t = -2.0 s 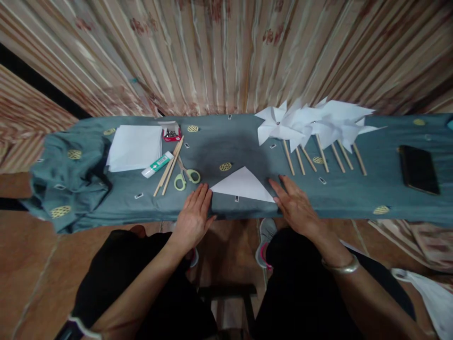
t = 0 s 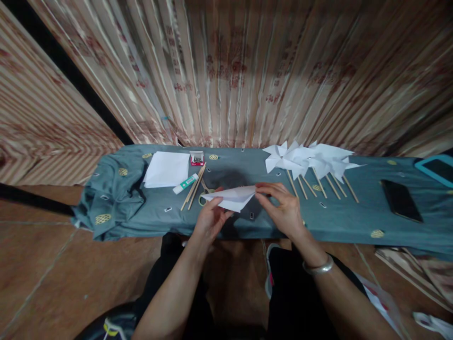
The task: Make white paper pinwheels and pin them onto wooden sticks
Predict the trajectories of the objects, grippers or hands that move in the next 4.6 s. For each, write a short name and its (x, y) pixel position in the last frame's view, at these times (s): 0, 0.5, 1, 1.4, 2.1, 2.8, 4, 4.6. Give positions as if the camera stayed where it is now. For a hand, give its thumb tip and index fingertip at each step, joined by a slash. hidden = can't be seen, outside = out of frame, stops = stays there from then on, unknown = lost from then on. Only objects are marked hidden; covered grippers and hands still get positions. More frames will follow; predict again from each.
creased white paper square: (234, 197) (207, 184) (211, 178) (232, 174) (222, 162) (226, 161) stops
scissors with pale green handles: (206, 191) (221, 199) (238, 209) (252, 216) (254, 202) (245, 200) stops
left hand: (222, 197)/(223, 188) (190, 184)/(189, 180) (194, 177)/(193, 175) (215, 171)/(214, 168) (211, 164)/(209, 160) (215, 163)/(214, 162) stops
right hand: (257, 195)/(253, 193) (226, 201)/(221, 196) unknown

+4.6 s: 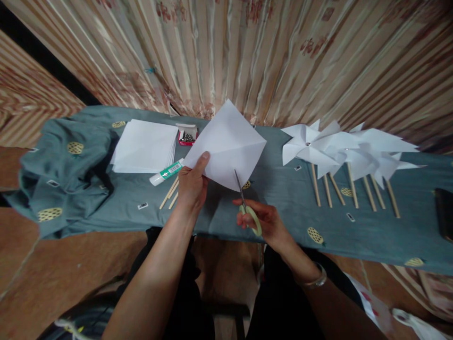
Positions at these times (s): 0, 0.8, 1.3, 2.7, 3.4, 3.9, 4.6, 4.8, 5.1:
creased white paper square: (228, 148) (225, 149) (231, 152) (233, 158) (235, 160) (237, 162) stops
left hand: (210, 152)/(207, 149) (209, 153)/(205, 149) (216, 155)/(211, 148) (220, 157)/(211, 146) (225, 161)/(214, 149) (227, 163)/(216, 152) stops
right hand: (240, 218)/(234, 204) (237, 218)/(232, 205) (237, 218)/(232, 203) (234, 219)/(232, 205) (235, 217)/(235, 210) (235, 216)/(234, 212) (236, 216)/(236, 216) stops

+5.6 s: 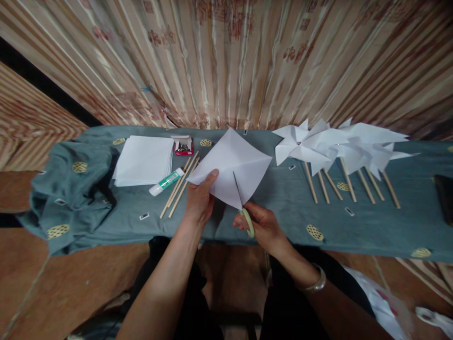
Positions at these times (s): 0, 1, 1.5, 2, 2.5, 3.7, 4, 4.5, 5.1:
creased white paper square: (231, 168) (211, 170) (246, 201) (245, 177) (218, 168) (221, 167) stops
scissors with pale green handles: (243, 210) (276, 230) (287, 195) (273, 183) (263, 208) (257, 222) stops
left hand: (221, 169)/(215, 162) (202, 170)/(195, 164) (235, 188)/(234, 187) (264, 203)/(254, 185) (215, 175)/(206, 167) (224, 180)/(213, 164) (224, 181)/(214, 165) (226, 183)/(216, 167) (227, 184)/(215, 166)
right hand: (234, 218)/(232, 214) (278, 241)/(261, 230) (268, 202)/(274, 191) (258, 187)/(266, 178) (249, 217)/(251, 207) (248, 235)/(251, 231) stops

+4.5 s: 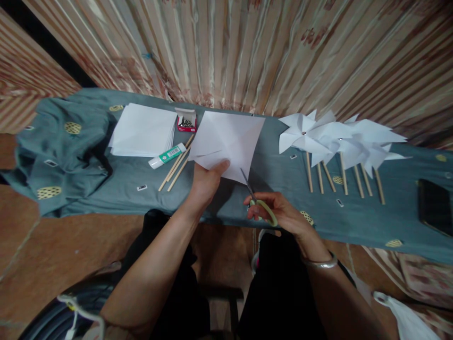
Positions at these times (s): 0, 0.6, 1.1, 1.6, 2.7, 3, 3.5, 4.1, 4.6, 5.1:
creased white paper square: (227, 145) (228, 145) (227, 146) (226, 146) (231, 150) (231, 150) (235, 152) stops
left hand: (230, 160)/(220, 144) (231, 161)/(220, 143) (231, 161)/(220, 144) (230, 161)/(220, 143) (234, 166)/(223, 149) (234, 166)/(222, 148) (238, 171)/(231, 161) (239, 173)/(233, 165) stops

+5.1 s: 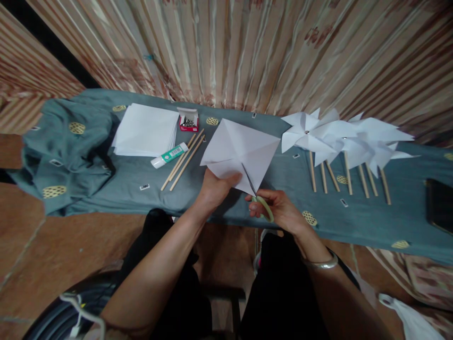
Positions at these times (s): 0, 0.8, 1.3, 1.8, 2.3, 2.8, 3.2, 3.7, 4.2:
creased white paper square: (240, 154) (241, 155) (233, 152) (238, 164) (252, 178) (247, 152) (224, 142) (229, 145) (231, 145)
scissors with pale green handles: (256, 196) (255, 196) (257, 203) (304, 176) (290, 169) (285, 166) (272, 188) (258, 200) (257, 200)
left hand: (241, 174)/(235, 165) (241, 175)/(234, 164) (236, 169)/(228, 155) (236, 182)/(231, 171) (243, 187)/(241, 181) (241, 161)/(240, 158) (205, 146)/(208, 136) (211, 146)/(212, 138) (212, 148)/(214, 139)
right hand: (245, 210)/(248, 206) (243, 207)/(249, 207) (253, 213)/(248, 212) (300, 175)/(285, 177) (275, 176)/(275, 170) (269, 166)/(271, 164) (269, 188)/(255, 192) (259, 206)/(244, 209) (257, 207)/(243, 209)

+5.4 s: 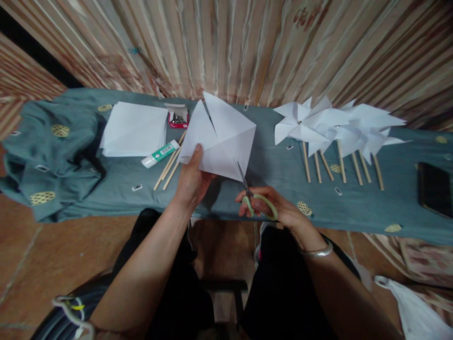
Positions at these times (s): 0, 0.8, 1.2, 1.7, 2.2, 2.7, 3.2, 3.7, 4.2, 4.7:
creased white paper square: (220, 141) (217, 140) (217, 140) (216, 140) (224, 147) (224, 145) (222, 145) (227, 148) stops
left hand: (202, 143)/(201, 133) (199, 141)/(198, 133) (199, 141)/(197, 133) (203, 143)/(198, 133) (217, 153)/(211, 139) (216, 152)/(213, 142) (216, 152)/(213, 142) (221, 155)/(218, 147) stops

